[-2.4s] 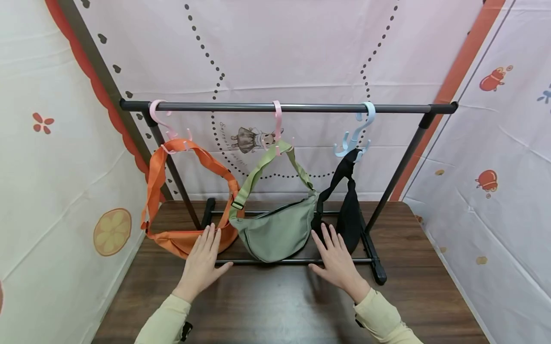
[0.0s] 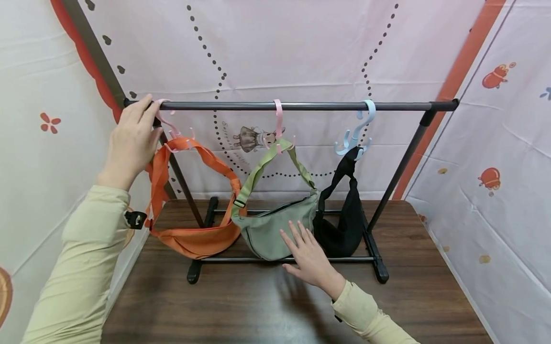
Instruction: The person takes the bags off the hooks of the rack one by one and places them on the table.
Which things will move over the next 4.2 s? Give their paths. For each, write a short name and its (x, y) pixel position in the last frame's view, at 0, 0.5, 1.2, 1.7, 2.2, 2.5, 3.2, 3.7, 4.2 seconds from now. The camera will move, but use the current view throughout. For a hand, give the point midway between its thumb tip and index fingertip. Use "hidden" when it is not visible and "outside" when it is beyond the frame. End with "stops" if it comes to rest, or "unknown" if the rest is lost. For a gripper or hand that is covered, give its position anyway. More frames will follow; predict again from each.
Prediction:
orange shoulder bag: (196, 241) (196, 241) (196, 241) (196, 241) (196, 241) (192, 236) (188, 237) (188, 238) (188, 222)

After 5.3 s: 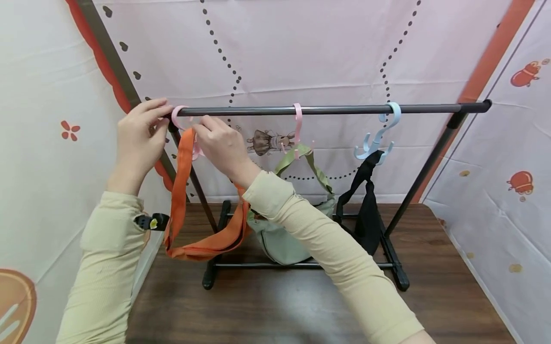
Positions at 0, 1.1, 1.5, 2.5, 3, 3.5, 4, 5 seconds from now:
orange shoulder bag: (213, 245) (228, 257) (227, 257) (206, 268) (187, 276) (174, 290) (172, 300) (182, 301)
left hand: (164, 110) (176, 267) (191, 287) (153, 280) (127, 276) (102, 287) (99, 294) (113, 287)
right hand: (192, 125) (190, 144) (186, 148) (217, 134) (228, 141) (224, 163) (219, 190) (261, 245)

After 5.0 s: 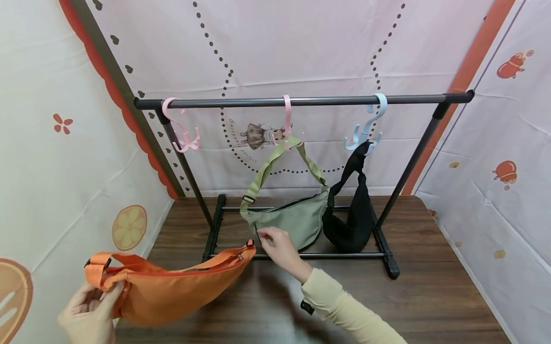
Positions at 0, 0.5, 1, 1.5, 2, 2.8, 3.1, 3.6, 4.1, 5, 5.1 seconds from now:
orange shoulder bag: (176, 290) (193, 282) (199, 288) (213, 294) (215, 303) (208, 298) (205, 294) (197, 289) (187, 286) (188, 286) (211, 294)
left hand: (107, 276) (123, 266) (131, 269) (143, 269) (140, 272) (144, 266) (146, 262) (146, 260) (143, 266) (135, 268) (132, 262)
right hand: (254, 236) (234, 269) (241, 270) (257, 271) (251, 282) (240, 277) (236, 269) (228, 268) (217, 269) (211, 263) (213, 260)

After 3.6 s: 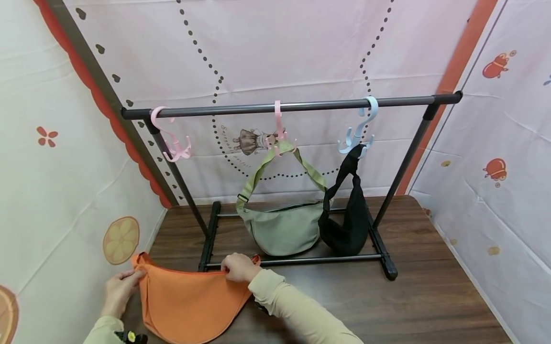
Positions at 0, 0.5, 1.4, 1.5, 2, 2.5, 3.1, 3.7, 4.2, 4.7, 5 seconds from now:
orange shoulder bag: (191, 304) (180, 301) (182, 301) (207, 308) stops
left hand: (139, 273) (136, 278) (128, 282) (125, 275) (159, 208) (209, 147) (264, 110) (274, 109) (278, 109) stops
right hand: (225, 277) (213, 278) (207, 272) (209, 269) (233, 240) (260, 221) (264, 225) (270, 226) (272, 226) (278, 212) (289, 175)

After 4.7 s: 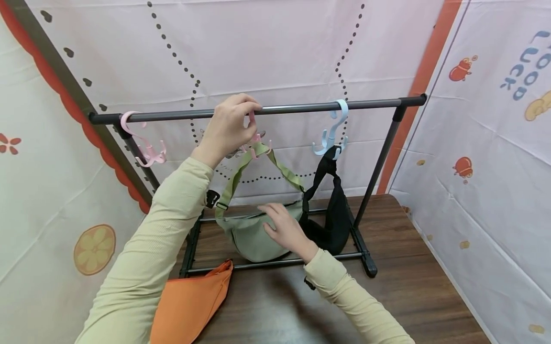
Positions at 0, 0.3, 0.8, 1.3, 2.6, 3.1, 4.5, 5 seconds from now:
green shoulder bag: (260, 235) (260, 235) (259, 233) (258, 233) (262, 239) (259, 238) (259, 255) (259, 253)
left hand: (253, 112) (251, 113) (251, 114) (251, 113) (253, 110) (249, 106) (219, 211) (216, 255)
right hand: (257, 215) (267, 177) (267, 155) (273, 151) (266, 117) (262, 111) (258, 129) (255, 129)

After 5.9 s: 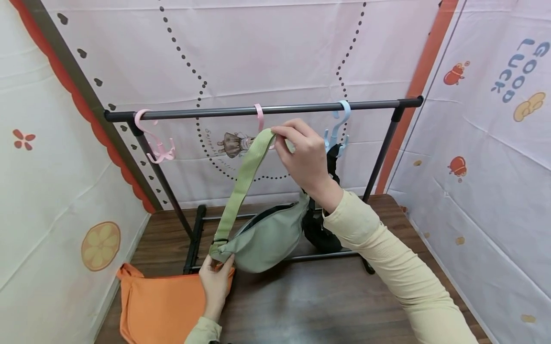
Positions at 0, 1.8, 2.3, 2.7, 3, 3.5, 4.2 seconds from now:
green shoulder bag: (267, 240) (260, 254) (253, 255) (252, 256) (252, 255) (248, 257) (238, 261)
left hand: (226, 253) (218, 263) (214, 260) (214, 260) (213, 260) (208, 260) (187, 266)
right hand: (272, 131) (270, 172) (269, 208) (267, 229) (274, 233) (273, 235) (263, 236)

